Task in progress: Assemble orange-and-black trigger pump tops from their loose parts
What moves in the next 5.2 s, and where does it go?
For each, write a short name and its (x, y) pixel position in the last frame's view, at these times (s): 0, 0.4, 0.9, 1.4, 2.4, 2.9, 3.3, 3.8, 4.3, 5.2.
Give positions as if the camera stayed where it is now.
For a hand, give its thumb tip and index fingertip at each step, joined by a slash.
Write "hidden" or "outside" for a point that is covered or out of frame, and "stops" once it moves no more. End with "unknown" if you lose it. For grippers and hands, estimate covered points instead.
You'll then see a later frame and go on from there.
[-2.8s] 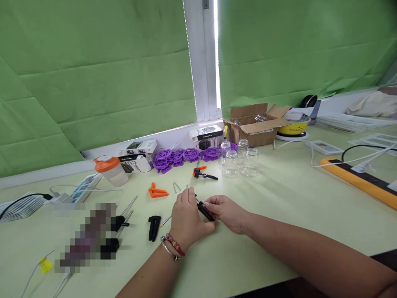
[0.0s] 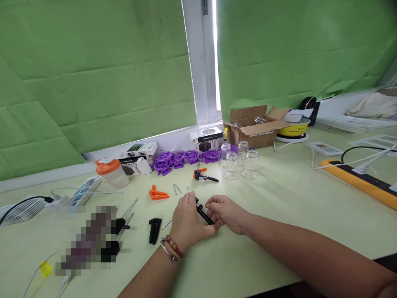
orange-and-black pump top: (202, 212) (202, 212) (201, 211) (197, 195) (187, 177) stops
black pump head with tube: (120, 225) (120, 225) (120, 225) (120, 225) (120, 225) (121, 227) (122, 229) (125, 222) (134, 197) (177, 202)
orange trigger lever: (160, 193) (160, 193) (160, 193) (160, 193) (160, 193) (160, 193) (155, 193) (159, 196) (177, 183) (204, 185)
left hand: (215, 225)/(200, 194) (217, 225)/(199, 195) (215, 224)/(196, 191) (205, 215)/(182, 183) (144, 194)/(137, 186) (122, 199)/(118, 192) (126, 216)/(119, 219) (126, 217)/(121, 218) (146, 191)/(141, 191) (187, 202)/(185, 197)
right hand: (207, 210)/(207, 209) (207, 213)/(207, 212) (204, 215)/(205, 217) (208, 205)/(208, 212) (195, 180)/(193, 179) (195, 181)/(192, 178) (171, 202)/(160, 201) (166, 207)/(164, 206) (182, 188)/(182, 187) (209, 185)/(206, 184)

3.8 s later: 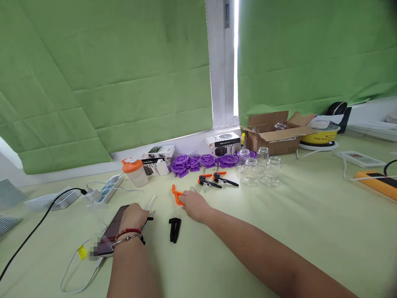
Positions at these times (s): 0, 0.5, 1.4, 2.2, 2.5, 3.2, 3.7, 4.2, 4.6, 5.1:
black pump head with tube: (148, 217) (160, 193) (200, 201) (206, 202) (210, 202) (211, 202) (214, 204) (182, 192) (176, 192) (174, 192)
orange trigger lever: (178, 195) (197, 184) (225, 187) (218, 195) (215, 196) (213, 197) (214, 200) (186, 184) (181, 185) (180, 184)
small metal spring: (193, 192) (193, 192) (193, 192) (193, 192) (193, 192) (193, 192) (193, 192) (193, 192) (194, 195) (196, 200)
left hand: (148, 212)/(143, 213) (169, 189)/(164, 188) (208, 203)/(205, 198) (215, 206)/(209, 195) (219, 209)/(212, 193) (218, 207)/(213, 194) (206, 197)/(213, 191) (176, 186)/(181, 183) (170, 186)/(175, 183) (169, 186)/(173, 181)
right hand: (185, 207)/(182, 205) (203, 189)/(203, 188) (230, 187)/(226, 187) (226, 195)/(222, 195) (226, 199)/(220, 196) (225, 201)/(221, 194) (225, 204)/(219, 199) (216, 204)/(210, 196) (195, 200)/(193, 200) (194, 203)/(192, 202)

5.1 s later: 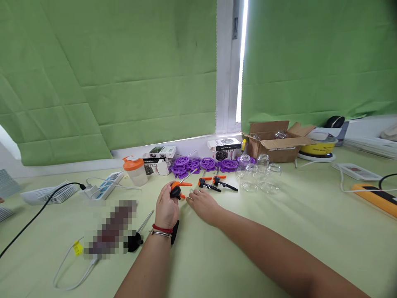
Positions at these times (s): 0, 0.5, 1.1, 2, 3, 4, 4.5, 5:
black pump head with tube: (176, 192) (175, 192) (203, 202) (206, 204) (207, 202) (175, 185) (198, 192) (200, 195)
orange trigger lever: (181, 185) (181, 185) (205, 194) (208, 196) (205, 196) (182, 179) (201, 185) (202, 188)
black pump handle: hidden hidden hidden hidden hidden (188, 221) (214, 206) (219, 205)
small metal spring: (197, 203) (198, 208) (210, 187) (209, 188) hidden hidden hidden hidden
left hand: (170, 186)/(174, 182) (170, 186)/(174, 182) (196, 190)/(204, 189) (202, 193)/(208, 192) (211, 202)/(209, 187) (176, 185)/(168, 186) (199, 193)/(191, 194) (204, 196)/(199, 189)
right hand: (193, 205)/(191, 203) (200, 220)/(200, 222) (213, 187)/(208, 187) (213, 185)/(210, 185) (210, 194)/(204, 196) (193, 227)/(193, 230) (215, 209)/(213, 208) (219, 209)/(213, 204)

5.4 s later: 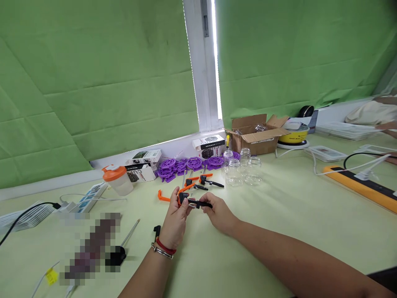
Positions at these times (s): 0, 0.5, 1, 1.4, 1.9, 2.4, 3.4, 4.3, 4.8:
black pump head with tube: (184, 199) (184, 199) (185, 199) (181, 198) (185, 194) (186, 194) (189, 196) (191, 201) (170, 194)
orange trigger lever: (185, 190) (186, 191) (187, 191) (185, 190) (183, 191) (184, 189) (186, 189) (187, 188) (168, 189)
black pump handle: (203, 204) (203, 207) (203, 207) (200, 209) (199, 207) (203, 212) (203, 213) (202, 216) (182, 204)
left hand: (187, 198)/(180, 187) (186, 197)/(181, 187) (186, 199)/(183, 190) (184, 198)/(178, 194) (190, 201)/(184, 187) (207, 220)/(182, 185) (208, 217)/(186, 188) (206, 218)/(189, 189) (191, 205)/(168, 183)

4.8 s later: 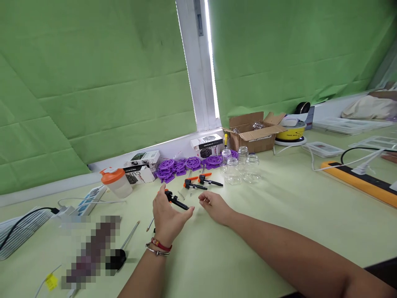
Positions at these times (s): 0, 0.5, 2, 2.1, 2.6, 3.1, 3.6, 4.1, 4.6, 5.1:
black pump head with tube: (169, 195) (169, 197) (189, 202) (190, 202) (188, 204) (188, 205) (188, 206) (185, 204) stops
black pump handle: (181, 204) (179, 205) (196, 216) (197, 217) (194, 215) (194, 216) (194, 216) (192, 215) stops
left hand: (190, 205)/(167, 184) (187, 206)/(167, 186) (202, 219)/(192, 193) (202, 220)/(193, 194) (203, 223)/(190, 194) (203, 224)/(190, 196) (203, 225)/(191, 197) (201, 221)/(188, 196) stops
right hand: (200, 202)/(198, 201) (194, 197)/(191, 197) (195, 212)/(199, 212) (195, 211)/(199, 210) (199, 212)/(196, 214) (199, 213)/(192, 216) (199, 214)/(193, 216) (200, 214)/(193, 211) (202, 220)/(194, 213) (204, 221)/(192, 208)

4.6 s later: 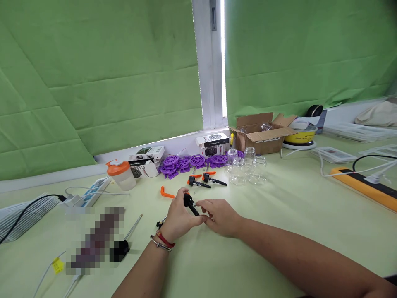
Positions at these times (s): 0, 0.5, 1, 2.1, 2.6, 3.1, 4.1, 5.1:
black pump head with tube: (187, 199) (188, 200) (188, 199) (189, 200) (189, 200) (191, 199) (193, 174) (171, 183)
orange trigger lever: hidden hidden hidden hidden hidden hidden (189, 170) (176, 176)
black pump handle: (194, 210) (194, 211) (194, 210) (195, 210) (196, 211) (196, 212) (205, 184) (180, 184)
left hand: (203, 217)/(191, 192) (204, 217)/(191, 192) (203, 217)/(192, 193) (204, 217)/(193, 193) (205, 217)/(193, 193) (202, 219)/(193, 192) (171, 195)/(171, 190) (168, 205)/(174, 205)
right hand: (206, 218)/(198, 209) (208, 218)/(196, 205) (208, 218)/(197, 204) (209, 217)/(198, 205) (209, 218)/(199, 206) (200, 212)/(205, 223) (206, 187)/(204, 188) (185, 186)/(185, 188)

